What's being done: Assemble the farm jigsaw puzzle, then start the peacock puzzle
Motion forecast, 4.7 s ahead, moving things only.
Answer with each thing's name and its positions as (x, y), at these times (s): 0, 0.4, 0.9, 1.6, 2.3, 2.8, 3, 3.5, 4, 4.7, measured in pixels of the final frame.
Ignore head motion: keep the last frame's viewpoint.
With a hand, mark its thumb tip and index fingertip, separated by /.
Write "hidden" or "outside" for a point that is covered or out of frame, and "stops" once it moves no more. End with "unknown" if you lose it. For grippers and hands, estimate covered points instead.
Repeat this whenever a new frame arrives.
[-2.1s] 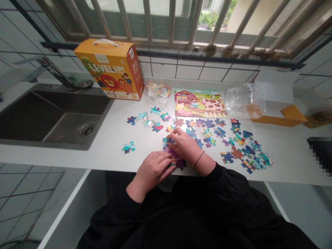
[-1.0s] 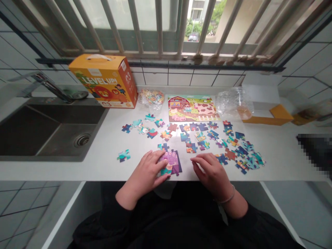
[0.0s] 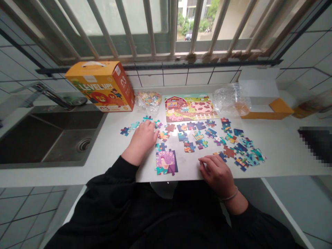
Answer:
teal and magenta puzzle piece: (158, 124) (158, 122) (166, 134) (176, 173) (172, 176) stops
left hand: (157, 132)/(157, 127) (159, 126)/(156, 122) (170, 137)/(162, 135) (173, 170)/(169, 172) (164, 170)/(167, 159) (164, 169)/(167, 158) (166, 175)/(170, 167) (170, 182)/(172, 172) (169, 182)/(173, 174) (169, 182)/(174, 176)
right hand: (202, 164)/(198, 161) (202, 164)/(199, 161) (182, 172)/(179, 163) (182, 181)/(181, 173) (178, 183)/(175, 175) (178, 181)/(175, 174) (178, 181)/(175, 174) (179, 181)/(177, 173) (179, 181)/(179, 175) (180, 182)/(178, 176)

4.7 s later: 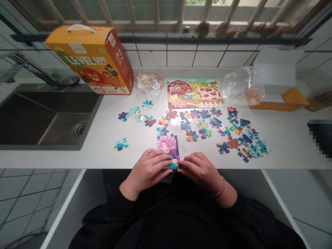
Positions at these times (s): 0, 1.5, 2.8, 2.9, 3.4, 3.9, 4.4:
teal and magenta puzzle piece: (174, 163) (175, 163) (113, 126) (109, 127) stops
orange puzzle piece: (164, 121) (164, 121) (164, 121) (164, 121) (165, 118) (150, 112) (148, 110)
left hand: (169, 170)/(174, 164) (169, 165)/(174, 161) (120, 135)/(115, 119) (133, 139)/(129, 123) (166, 134)/(168, 124) (152, 126)/(152, 116) (167, 158)/(171, 142)
right hand: (181, 170)/(178, 164) (178, 169)/(176, 158) (179, 164)/(176, 156) (178, 165)/(177, 157) (178, 165)/(176, 158) (179, 164)/(176, 157) (180, 163)/(176, 157)

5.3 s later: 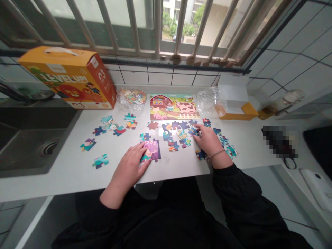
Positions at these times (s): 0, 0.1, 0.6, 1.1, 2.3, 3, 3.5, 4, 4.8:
purple and green edge puzzle piece: (185, 142) (185, 142) (185, 142) (185, 142) (177, 165) (172, 172) (161, 165) (161, 165) (158, 165)
left hand: (149, 160)/(148, 149) (150, 159)/(148, 149) (149, 160)/(149, 149) (149, 160)/(149, 150) (146, 160)/(150, 154) (150, 163)/(153, 155) (150, 162)/(152, 154) (150, 162)/(152, 154) (155, 172)/(156, 157)
right hand: (194, 135)/(194, 126) (194, 136)/(195, 126) (202, 142)/(200, 132) (201, 141)/(201, 133) (179, 177)/(177, 166) (180, 181)/(168, 175) (162, 173)/(155, 172) (161, 175)/(155, 172) (161, 177)/(158, 171)

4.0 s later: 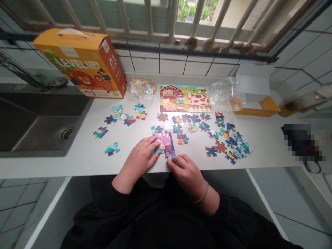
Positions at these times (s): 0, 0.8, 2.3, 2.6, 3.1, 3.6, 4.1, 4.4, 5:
purple and green edge puzzle piece: (170, 156) (167, 156) (166, 153) stops
turquoise puzzle piece: (113, 148) (113, 148) (113, 148) (113, 148) (113, 148) (113, 148) (113, 148) (111, 149) (124, 148)
left hand: (159, 152)/(161, 145) (164, 163)/(166, 149) (162, 156)/(164, 148) (162, 156)/(165, 149) (160, 158)/(165, 151) (160, 157)/(165, 152) (152, 152)/(156, 147) (117, 150)/(107, 143) (126, 151)/(123, 144)
right hand: (171, 166)/(164, 163) (171, 168)/(168, 162) (223, 125)/(227, 121) (209, 127)/(211, 122) (166, 165)/(161, 156) (168, 164)/(162, 157) stops

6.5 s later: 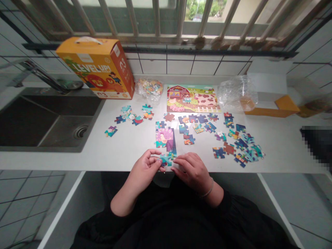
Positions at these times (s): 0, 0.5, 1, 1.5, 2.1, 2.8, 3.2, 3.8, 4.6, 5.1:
turquoise puzzle piece: (165, 160) (128, 144) (131, 143) stops
navy and orange puzzle piece: (219, 153) (219, 153) (219, 153) (219, 153) (219, 153) (219, 153) (219, 153) (219, 153) (216, 148) (205, 148)
teal patterned puzzle piece: hidden hidden (260, 149) (260, 149) (260, 149) (257, 147) (257, 150) (265, 149) (268, 148) (268, 148)
left hand: (165, 160)/(161, 155) (126, 142)/(129, 139) (170, 153)/(172, 143) (171, 154)/(173, 145) (174, 158)/(177, 148) stops
right hand: (174, 168)/(173, 162) (174, 166)/(174, 166) (174, 166)/(174, 166) (173, 166)/(174, 166) (180, 166)/(182, 168) (247, 161)/(244, 157) (256, 159)/(256, 151) (258, 156)/(263, 152) (215, 154)/(212, 150) (205, 157)/(200, 154)

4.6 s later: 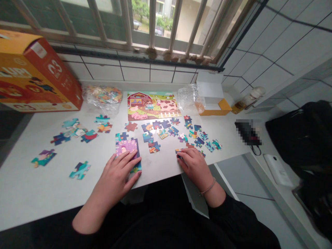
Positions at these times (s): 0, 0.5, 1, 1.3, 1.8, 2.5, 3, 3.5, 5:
purple assembled puzzle section: (128, 150) (128, 150) (128, 152) (130, 152) (133, 153) (133, 153) (133, 153) (132, 155) (132, 157)
navy and orange puzzle piece: (180, 152) (170, 155) stops
left hand: (139, 173)/(141, 160) (138, 173)/(140, 160) (138, 174)/(141, 163) (138, 176)/(142, 165) (139, 178)/(142, 165) (140, 177)/(142, 165) (140, 177)/(142, 165) (139, 178)/(142, 165) (140, 181)/(141, 167)
right hand: (179, 159)/(176, 155) (170, 164)/(165, 162) (170, 163)/(167, 162) (170, 163)/(167, 162) (170, 163)/(167, 162) (170, 163)/(167, 162) (170, 163)/(167, 162) (170, 163)/(167, 163) (169, 165)/(168, 164)

